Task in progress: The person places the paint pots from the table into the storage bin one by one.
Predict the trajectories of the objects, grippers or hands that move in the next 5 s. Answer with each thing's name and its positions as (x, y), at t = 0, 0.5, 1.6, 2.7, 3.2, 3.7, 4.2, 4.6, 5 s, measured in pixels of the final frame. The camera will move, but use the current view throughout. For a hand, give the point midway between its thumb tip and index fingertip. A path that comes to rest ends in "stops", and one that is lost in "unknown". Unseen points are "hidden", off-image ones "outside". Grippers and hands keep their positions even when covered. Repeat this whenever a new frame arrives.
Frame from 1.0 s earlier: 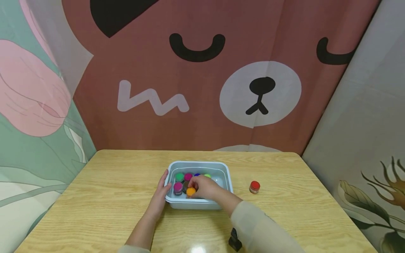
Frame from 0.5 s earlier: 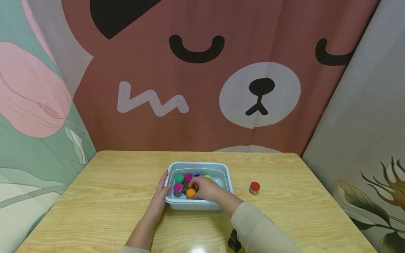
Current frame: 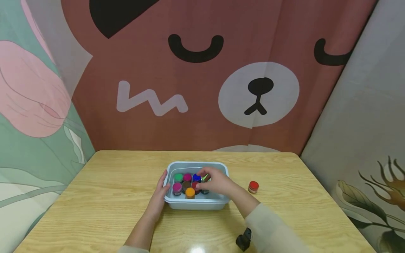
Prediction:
red-lidded paint pot: (253, 187) (253, 187) (253, 187) (250, 180) (233, 172) (218, 174) (208, 180) (204, 185) (201, 189)
right hand: (198, 182) (221, 173) (254, 182) (249, 178) (232, 171) (217, 175) (207, 181) (202, 186) (200, 191)

